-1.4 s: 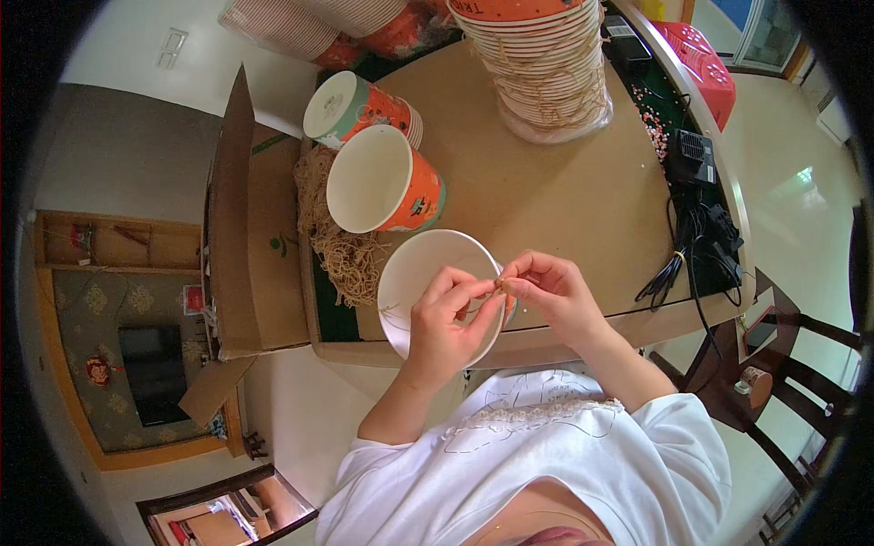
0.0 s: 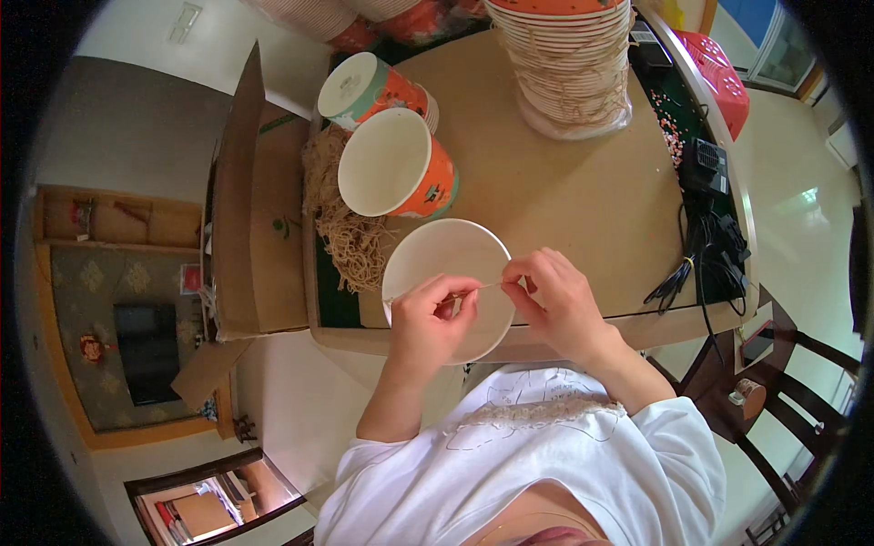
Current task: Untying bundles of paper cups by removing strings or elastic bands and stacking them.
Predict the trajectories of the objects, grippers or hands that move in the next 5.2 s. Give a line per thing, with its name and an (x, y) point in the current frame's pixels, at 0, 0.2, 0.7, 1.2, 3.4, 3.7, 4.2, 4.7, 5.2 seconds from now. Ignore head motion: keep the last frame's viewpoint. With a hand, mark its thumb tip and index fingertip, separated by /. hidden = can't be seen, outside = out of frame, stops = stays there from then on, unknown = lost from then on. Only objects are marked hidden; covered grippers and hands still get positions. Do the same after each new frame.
orange paper bucket cup: (448, 280) (445, 279) (446, 280) (453, 269) (517, 291) (522, 279) (559, 289) hidden outside
piece of tan twine: (488, 285) (479, 292) (477, 285) (480, 295) (473, 229) (484, 219) hidden hidden hidden
left hand: (473, 296)/(471, 284) (478, 300)/(476, 287) (463, 275)/(457, 279) (475, 300)/(470, 288) (424, 267)/(435, 254) (441, 240)/(450, 247) (464, 262)/(470, 266) unknown
right hand: (511, 289)/(510, 273) (499, 296)/(498, 286) (499, 299)/(501, 299) (510, 277)/(510, 268) (549, 214)/(552, 233) (547, 216)/(546, 231) (591, 222)/(580, 216) unknown

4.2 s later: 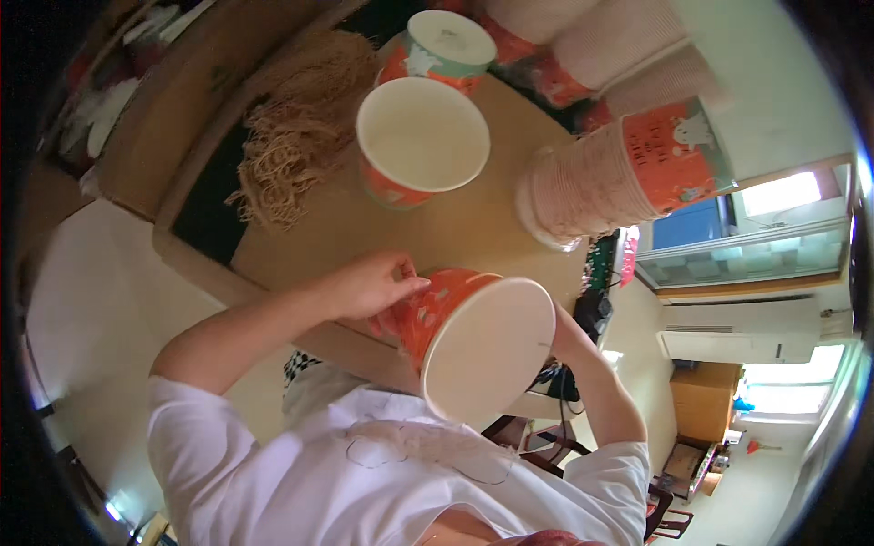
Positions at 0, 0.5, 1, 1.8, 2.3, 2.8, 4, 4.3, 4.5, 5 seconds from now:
orange paper bucket cup: (468, 341) (728, 90) (671, 140) (671, 153) stops
orange paper bucket cup: (419, 142) (419, 142) (419, 142) (492, 261) (487, 270) (487, 270) (486, 256) (452, 237) (448, 235) (444, 250)
piece of tan twine: hidden hidden hidden hidden hidden (353, 119) (510, 306) (522, 321) (549, 301) (544, 306)
left hand: (423, 280)/(410, 282) (744, 54)/(728, 53) (555, 240)/(574, 206) (462, 319)/(468, 309) (309, 191)/(315, 183) outside (522, 303)/(524, 283) (482, 302)/(491, 279) (480, 294)/(489, 268) (459, 301)/(474, 270)
right hand: (526, 307)/(512, 295) (764, 170)/(780, 150) (730, 181)/(739, 165) (570, 244)/(570, 228) (547, 333)/(546, 326) (557, 315)/(564, 298) (593, 326)/(596, 328) (589, 336)/(593, 336) (507, 279)/(512, 275) (493, 284)/(505, 281)

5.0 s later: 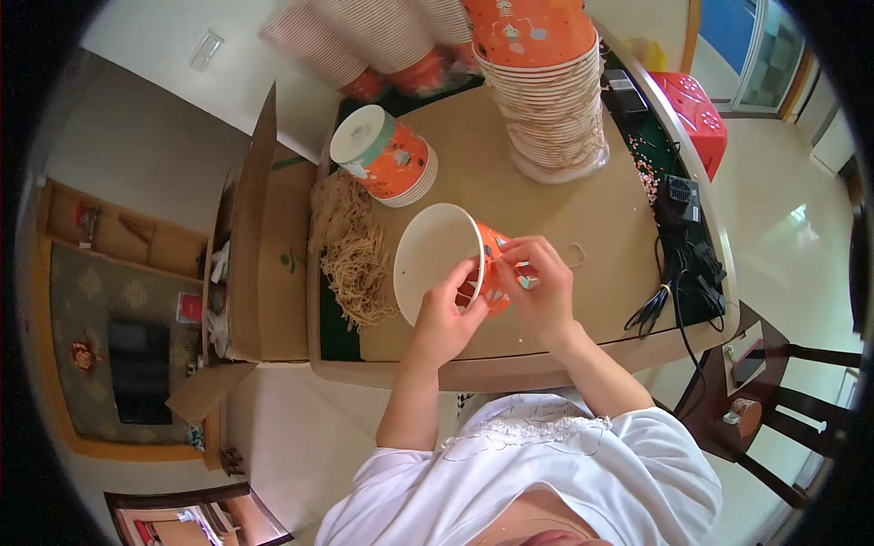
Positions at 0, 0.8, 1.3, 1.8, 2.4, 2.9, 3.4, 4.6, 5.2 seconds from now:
orange paper bucket cup: (455, 266) (459, 266) (454, 273) (443, 268) (444, 252) (448, 236) (443, 255) (433, 270) (432, 270)
piece of tan twine: (571, 250) (496, 260) (479, 343) (474, 337) (485, 337) (468, 332) (449, 320) (460, 324) (461, 328)
left hand: (485, 297)/(487, 264) (484, 260)/(487, 263) (490, 256)/(495, 262) (485, 262)/(478, 268) (486, 279)/(492, 269) (486, 265)/(484, 261) (476, 245)/(478, 254) (480, 261)/(481, 260) (472, 257)/(481, 259)
right hand: (501, 266)/(507, 257) (518, 299)/(517, 289) (505, 266)/(509, 259) (497, 258)/(497, 252) (493, 245)/(493, 246) (496, 245)/(494, 242) (496, 247)/(496, 243) (491, 261)/(492, 258) (490, 261)/(495, 259)

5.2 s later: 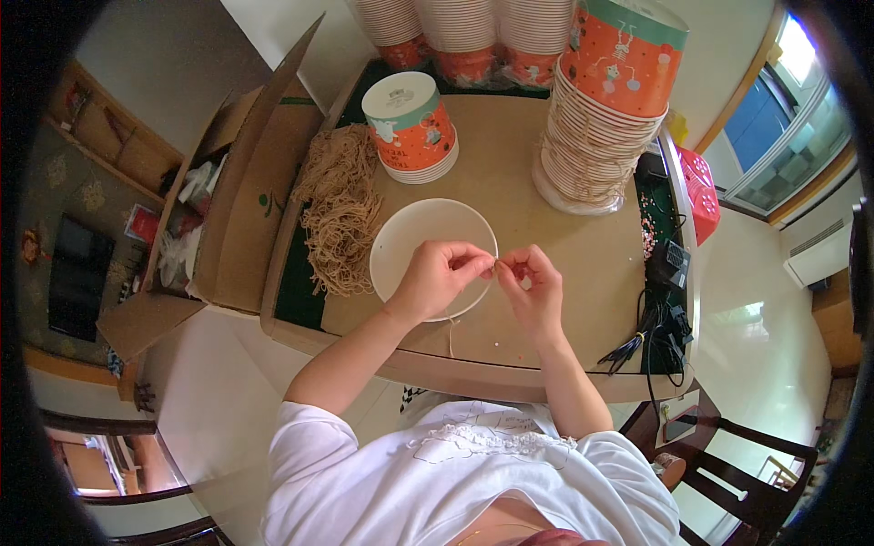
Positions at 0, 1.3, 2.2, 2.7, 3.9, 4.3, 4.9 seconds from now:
piece of tan twine: (451, 325) (443, 325) (495, 267) (482, 264) stops
left hand: (484, 258)/(490, 262) (474, 274)/(478, 261) (487, 275)/(490, 260) (473, 260)/(474, 262) (476, 263)/(474, 266) stops

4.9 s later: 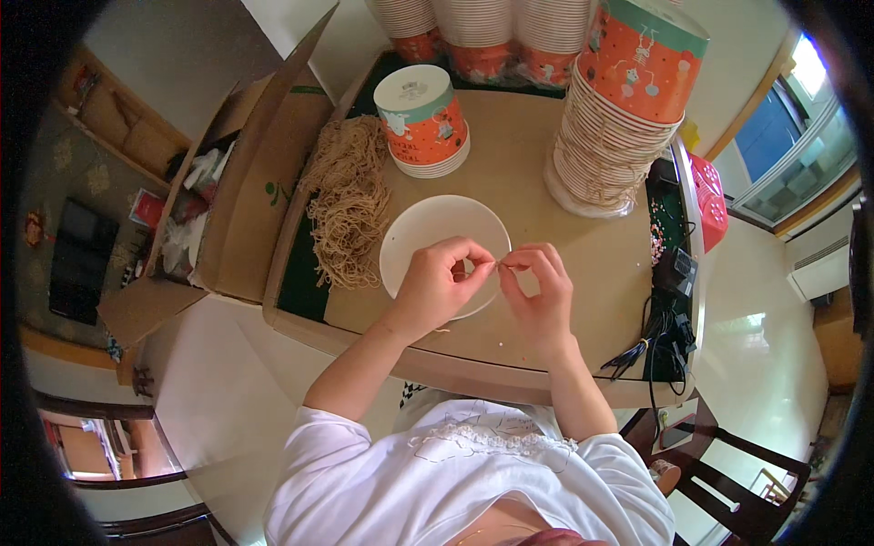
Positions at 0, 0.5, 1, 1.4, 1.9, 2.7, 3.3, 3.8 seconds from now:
orange paper bucket cup: (445, 255) (445, 256) (444, 256) (443, 259) (433, 255) (450, 258) (460, 237) (478, 246)
piece of tan twine: (497, 263) (492, 264) (486, 263) (488, 265) (484, 274) (475, 265) (467, 286) (481, 264)
left hand: (487, 265)/(484, 264) (481, 267)/(478, 266) (482, 260)/(478, 256) (481, 257)/(478, 255) (480, 275)/(478, 280) (439, 211)/(445, 220) (441, 207)/(444, 218) (476, 232)/(477, 227)
right hand: (503, 272)/(511, 262) (502, 270)/(508, 262) (498, 274)/(504, 269) (497, 274)/(502, 266) (500, 279)/(502, 273) (503, 293)/(500, 284) (484, 286)/(486, 279) (483, 294)/(489, 292)

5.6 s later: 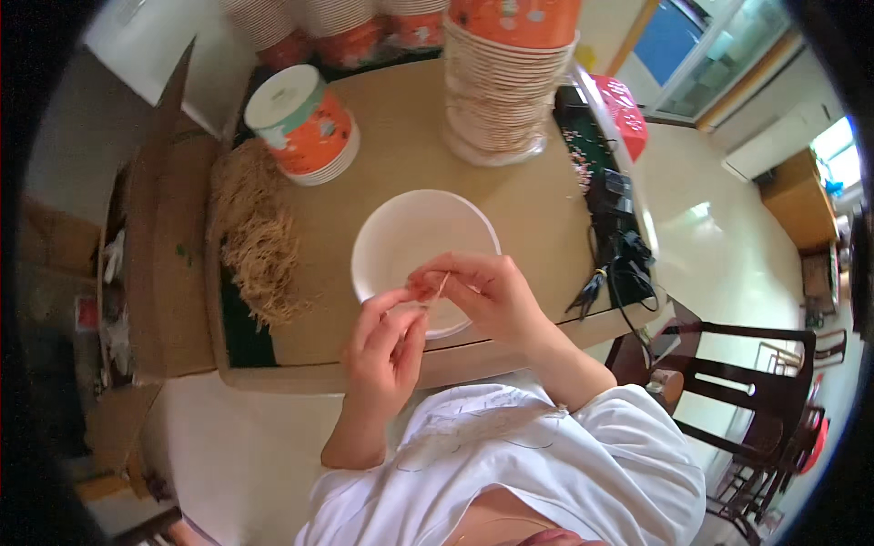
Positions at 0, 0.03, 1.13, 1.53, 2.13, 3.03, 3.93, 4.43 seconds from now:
orange paper bucket cup: (426, 259) (426, 259) (426, 259) (426, 259) (426, 259) (426, 259) (400, 241) (397, 246)
piece of tan twine: (437, 292) (447, 280) (420, 263) (458, 286) (417, 259) (406, 257) (420, 273) (427, 273)
left hand: (421, 317)/(417, 312) (430, 318)/(425, 310) (362, 304)/(360, 293) (452, 275)/(441, 298) (467, 271)/(448, 300) (474, 282)/(463, 290) (431, 270)/(430, 258) (453, 278)/(451, 257)
right hand: (435, 288)/(415, 279) (443, 281)/(422, 268) (489, 267)/(496, 250) (468, 297)/(467, 282) (475, 289)/(477, 285) (483, 291)/(482, 286) (453, 254)/(460, 249) (458, 269)/(468, 260)

